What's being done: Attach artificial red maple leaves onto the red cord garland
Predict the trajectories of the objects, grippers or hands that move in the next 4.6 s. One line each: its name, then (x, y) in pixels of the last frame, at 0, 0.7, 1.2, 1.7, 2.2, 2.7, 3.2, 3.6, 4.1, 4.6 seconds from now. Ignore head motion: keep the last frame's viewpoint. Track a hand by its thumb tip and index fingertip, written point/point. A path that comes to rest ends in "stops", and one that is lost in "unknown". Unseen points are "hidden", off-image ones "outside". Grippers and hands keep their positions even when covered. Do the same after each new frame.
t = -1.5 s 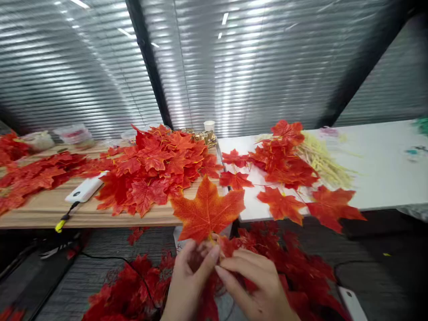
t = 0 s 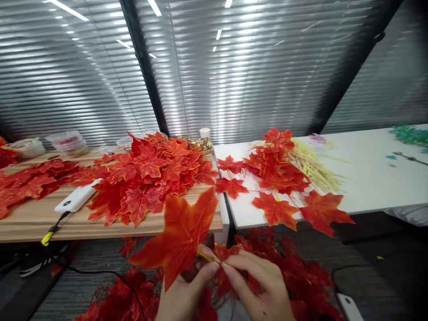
large orange-red maple leaf with yellow stem: (182, 235) (183, 230) (178, 231) (182, 229) (186, 228) (185, 227) (188, 228) (164, 254) (155, 212) (172, 208)
red cord garland with maple leaves: (224, 281) (221, 276) (218, 276) (218, 273) (220, 272) (218, 273) (222, 277) (215, 290) (208, 281) (214, 275)
right hand: (229, 267)/(226, 272) (227, 264)/(223, 271) (225, 264)/(220, 271) (225, 259)/(220, 267) (226, 258)/(220, 262) (226, 260)/(220, 268) unknown

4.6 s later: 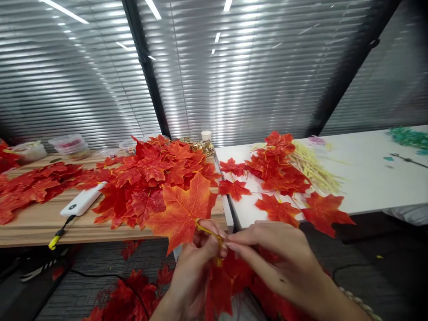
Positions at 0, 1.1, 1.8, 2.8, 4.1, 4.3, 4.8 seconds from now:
large orange-red maple leaf with yellow stem: (185, 211) (174, 241) (195, 230) (178, 237) (167, 208) (180, 196) (160, 199)
red cord garland with maple leaves: (229, 275) (240, 277) (247, 271) (247, 265) (235, 264) (241, 259) (256, 244)
left hand: (219, 233)/(217, 236) (229, 244)/(226, 248) (238, 231)/(237, 238) (226, 229)/(224, 239) (207, 217)/(203, 218) (208, 209)/(208, 214) unknown
right hand: (234, 246)/(229, 250) (245, 247)/(237, 248) (252, 241)/(248, 240) (241, 217)/(235, 217) (235, 233)/(231, 231) (250, 209)/(248, 210) (267, 192)/(258, 190)

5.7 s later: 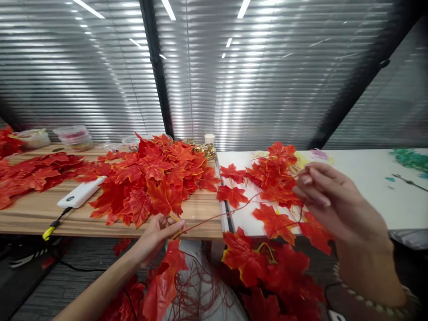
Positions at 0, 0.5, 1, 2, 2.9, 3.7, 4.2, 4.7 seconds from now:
large orange-red maple leaf with yellow stem: (165, 196) (164, 190) (194, 184) (210, 162) (162, 158) (170, 201) (175, 191) (181, 195)
red cord garland with maple leaves: (249, 260) (262, 234) (255, 237) (265, 243) (235, 270) (229, 290) (247, 283) (241, 276)
left hand: (187, 223)/(182, 226) (181, 212)/(179, 222) (212, 229)/(213, 246) (228, 192)/(233, 211) (180, 192)/(190, 203) (224, 231)/(225, 228) (230, 226)/(236, 222) (226, 224)/(223, 218)
right hand: (309, 174)/(305, 169) (347, 72)/(353, 44) outside outside/(253, 1) (254, 176)/(256, 193) (240, 210)/(230, 222) (237, 218)/(226, 220) (226, 232)/(222, 235)

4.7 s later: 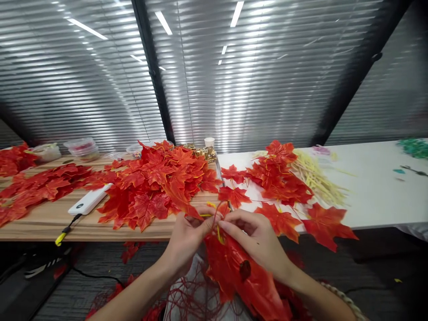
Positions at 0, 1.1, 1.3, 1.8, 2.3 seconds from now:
large orange-red maple leaf with yellow stem: (179, 194) (182, 206) (179, 207) (175, 207) (178, 204)
red cord garland with maple leaves: (237, 267) (223, 276) (220, 276) (219, 274) (219, 279)
left hand: (222, 219)/(220, 214) (210, 227)/(215, 233) (210, 230)/(212, 237) (212, 229)/(210, 250) (212, 230)/(214, 231)
right hand: (222, 226)/(220, 231) (225, 233)/(213, 232) stops

